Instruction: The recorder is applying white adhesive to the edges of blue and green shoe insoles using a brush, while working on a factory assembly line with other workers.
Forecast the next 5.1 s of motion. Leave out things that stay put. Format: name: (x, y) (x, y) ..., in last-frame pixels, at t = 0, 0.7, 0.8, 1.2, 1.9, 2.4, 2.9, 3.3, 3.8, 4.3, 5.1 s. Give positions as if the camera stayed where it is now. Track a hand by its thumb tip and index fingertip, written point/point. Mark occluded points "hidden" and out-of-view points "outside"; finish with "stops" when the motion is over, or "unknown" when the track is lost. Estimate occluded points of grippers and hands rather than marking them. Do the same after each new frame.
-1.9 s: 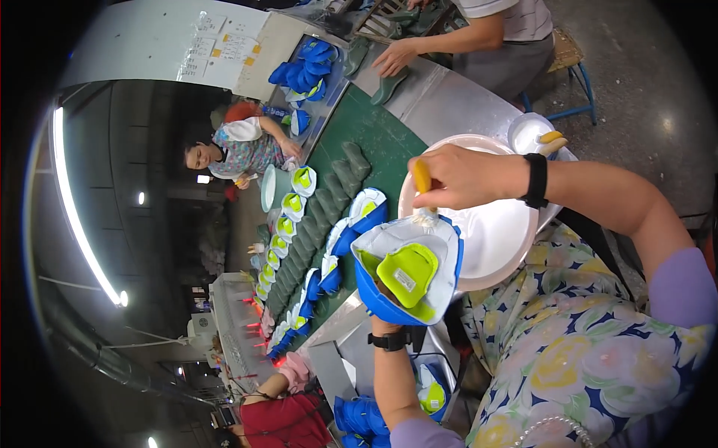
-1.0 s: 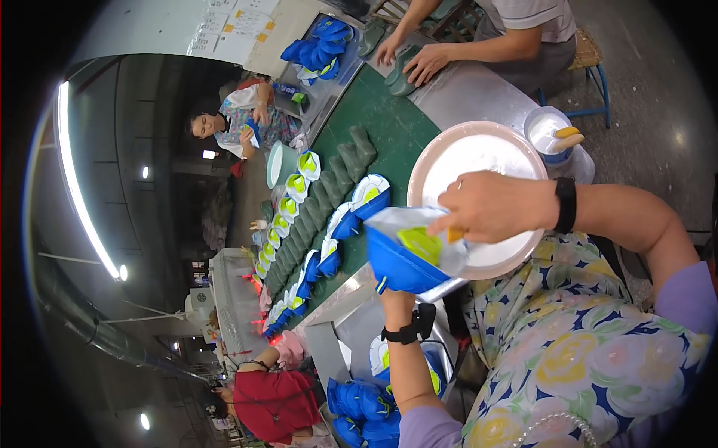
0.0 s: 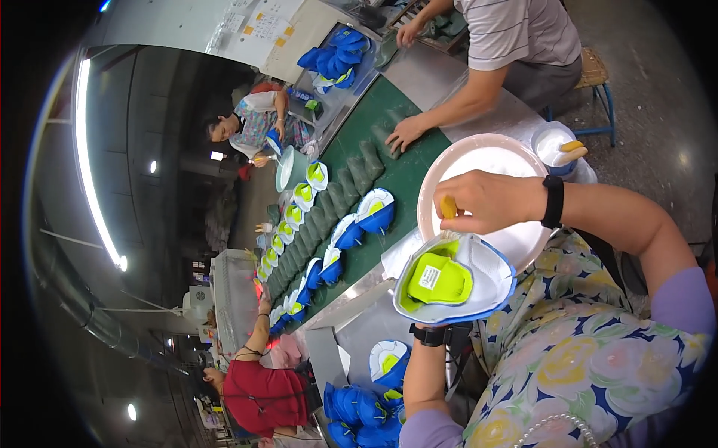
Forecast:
yellow-handled glue brush: (449, 213) (482, 240) (466, 218) (459, 195) (527, 194) (524, 210) (471, 232) (457, 214) (485, 182) (483, 236) (469, 178)
blue shoe upper with lime lining: (452, 279) (438, 279) (442, 279) (427, 268) (392, 194) (382, 198) stops
blue shoe upper with lime lining: (389, 363) (389, 363) (389, 363) (389, 363) (389, 363) (389, 363) (383, 303) (411, 308) (398, 309) (385, 288) (413, 237)
left hand: (425, 263)/(437, 247) (403, 263)/(412, 248) (404, 263)/(413, 249) (392, 262)/(400, 246) (396, 217)/(393, 213) (371, 340)/(363, 332) (388, 331)/(387, 318) (403, 335)/(390, 319) (392, 316)/(380, 302) (356, 299)/(353, 280) (397, 250)/(389, 232)
right hand: (447, 228)/(454, 217) (481, 242)/(481, 236) (469, 235)/(470, 223) (455, 201)/(472, 198) (525, 197)/(527, 192) (524, 206)/(525, 202) (473, 236)/(474, 226) (458, 222)/(460, 211) (484, 191)/(487, 182) (489, 247)/(487, 236) (461, 180)/(475, 177)

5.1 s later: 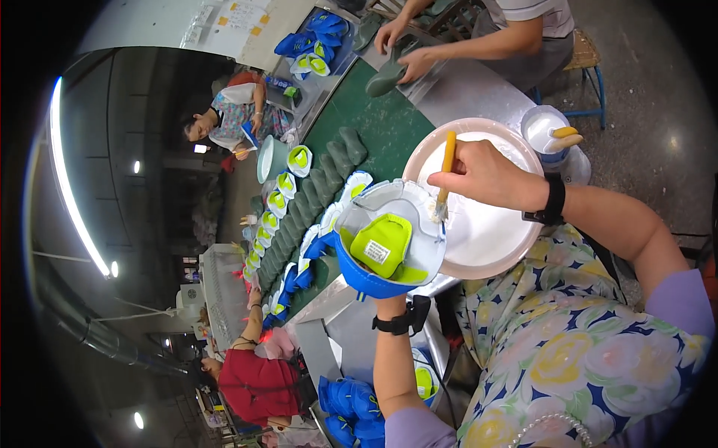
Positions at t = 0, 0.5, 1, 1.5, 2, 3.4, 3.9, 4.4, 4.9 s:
yellow-handled glue brush: (445, 177) (449, 196) (425, 245) (451, 190) (428, 197) (503, 205) (461, 242) (463, 224) (420, 184)
blue shoe upper with lime lining: (389, 239) (386, 233) (457, 273) (432, 272) (416, 271) (362, 201) stops
blue shoe upper with lime lining: hidden hidden hidden hidden hidden (365, 380) (392, 304) (403, 312) (405, 271)
left hand: (373, 252)/(364, 232) (360, 249)/(353, 231) (418, 264)/(440, 246) (384, 277)/(396, 244) (374, 268)/(381, 248) (397, 372)/(390, 369) (397, 311)/(385, 307) (397, 326)/(402, 308) (376, 265)/(374, 246)
right hand: (436, 181)/(453, 175) (442, 202)/(453, 197) (427, 263)/(424, 245) (448, 209)/(454, 196) (430, 210)/(438, 194) (500, 197)/(501, 193) (462, 243)/(463, 232) (468, 235)/(466, 224) (420, 194)/(424, 182)

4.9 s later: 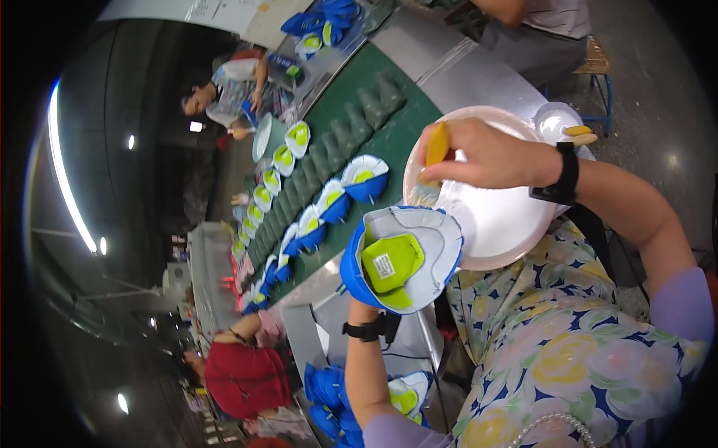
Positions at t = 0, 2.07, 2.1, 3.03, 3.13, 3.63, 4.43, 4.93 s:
yellow-handled glue brush: (432, 165) (476, 199) (477, 196) (532, 189) (535, 186) (477, 226) (498, 222) (448, 257)
blue shoe upper with lime lining: (402, 259) (437, 260) (436, 259) (346, 209) stops
blue shoe upper with lime lining: hidden hidden hidden hidden hidden (379, 406) (381, 304) (370, 297)
left hand: (372, 251)/(371, 230) (384, 253)/(390, 234) (384, 254)/(389, 236) (374, 194)/(366, 190) (326, 197)/(317, 194) (228, 440)/(234, 436) (395, 337)/(382, 325) (362, 301)/(357, 289)
right hand: (432, 175)/(435, 163) (471, 212)/(478, 199) (468, 211)/(476, 197) (533, 182)/(532, 179) (533, 175)/(530, 173) (472, 212)/(474, 208) (496, 211)/(497, 206) (450, 265)/(451, 253)

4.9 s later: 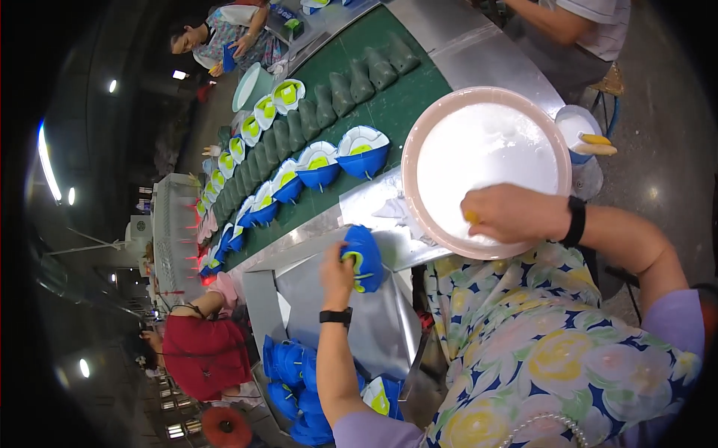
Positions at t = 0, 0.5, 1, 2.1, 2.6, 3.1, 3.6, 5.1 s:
yellow-handled glue brush: (471, 217) (470, 135) (478, 165) (477, 166) (500, 180) (503, 144) (529, 174) (506, 184)
blue shoe upper with lime lining: (361, 258) (407, 223) (399, 187) (434, 228) (423, 237) (360, 182) (379, 136) (355, 145)
left hand: (351, 261)/(348, 247) (359, 199)/(361, 179) (391, 187)/(381, 167) (373, 224)/(403, 208) (379, 239)/(379, 217) (368, 213)/(354, 196) (371, 163)/(355, 151) (367, 296)/(355, 289)
right hand: (472, 225)/(475, 213) (469, 148)/(477, 138) (471, 159)/(481, 164) (476, 181)/(484, 168) (494, 195)/(495, 179) (498, 149)/(509, 147) (528, 174)/(531, 169) (502, 190)/(506, 182)

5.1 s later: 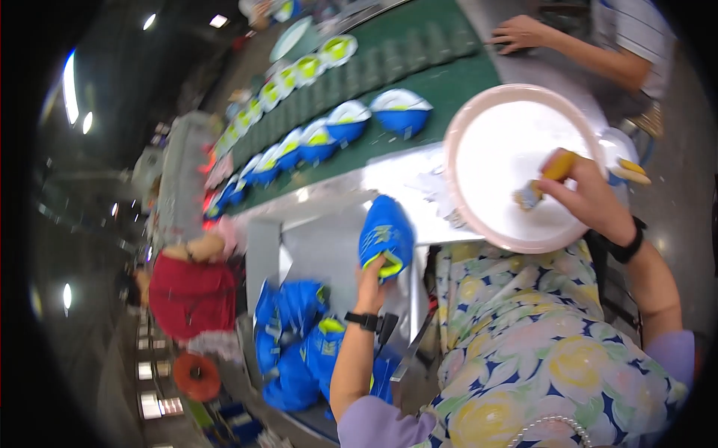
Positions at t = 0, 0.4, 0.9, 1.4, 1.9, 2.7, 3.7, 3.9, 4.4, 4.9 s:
yellow-handled glue brush: (544, 181) (525, 192) (536, 123) (532, 155) (556, 149) (556, 153) (570, 153) (577, 169) (582, 179) (593, 186)
blue shoe upper with lime lining: (386, 236) (379, 237) (469, 189) (483, 165) (471, 199) (493, 215) (403, 134) (418, 103) (412, 100) (412, 100)
left hand: (371, 263)/(360, 254) (365, 237)/(361, 213) (410, 166)/(420, 151) (436, 183)/(415, 153) (414, 182)/(423, 169) (421, 189)/(445, 178) (392, 158)/(389, 148) (409, 118)/(403, 108) (393, 133)/(384, 127) (313, 291)/(281, 297)
right hand: (539, 187)/(543, 180) (522, 199)/(527, 186) (532, 135)/(543, 130) (527, 149)/(533, 156) (552, 158)/(552, 149) (548, 168)/(553, 163) (569, 153)/(569, 152) (577, 168)/(577, 166) (589, 173)/(591, 171) (597, 177)/(596, 176)

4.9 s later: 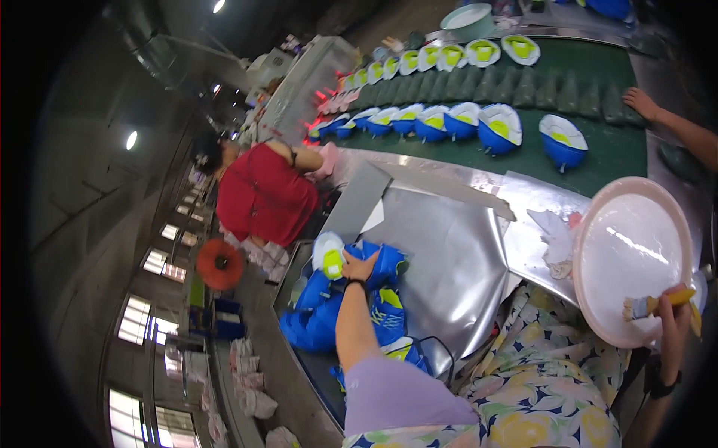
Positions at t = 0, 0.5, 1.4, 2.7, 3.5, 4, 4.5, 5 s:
yellow-handled glue brush: (657, 302) (648, 301) (605, 274) (666, 239) (658, 261) (645, 242) (649, 261) (670, 239)
blue shoe upper with lime lining: (331, 256) (370, 214) (480, 259) (635, 260) (598, 278) (616, 288) (614, 291) (575, 192)
blue shoe upper with lime lining: hidden (379, 228) (479, 208) (467, 220) stops
left hand: (378, 257)/(344, 246) (369, 224)/(361, 217) (439, 256)/(451, 240) (577, 215)/(581, 203) (563, 245)/(571, 242) (575, 262)/(583, 265) (574, 234)/(580, 232) (532, 179)/(538, 181)
right hand: (665, 297)/(664, 296) (647, 303)/(649, 299) (600, 282)/(607, 276) (660, 242)/(664, 247) (652, 270)/(657, 260) (638, 253)/(644, 244) (641, 273)/(648, 262) (667, 242)/(667, 242)

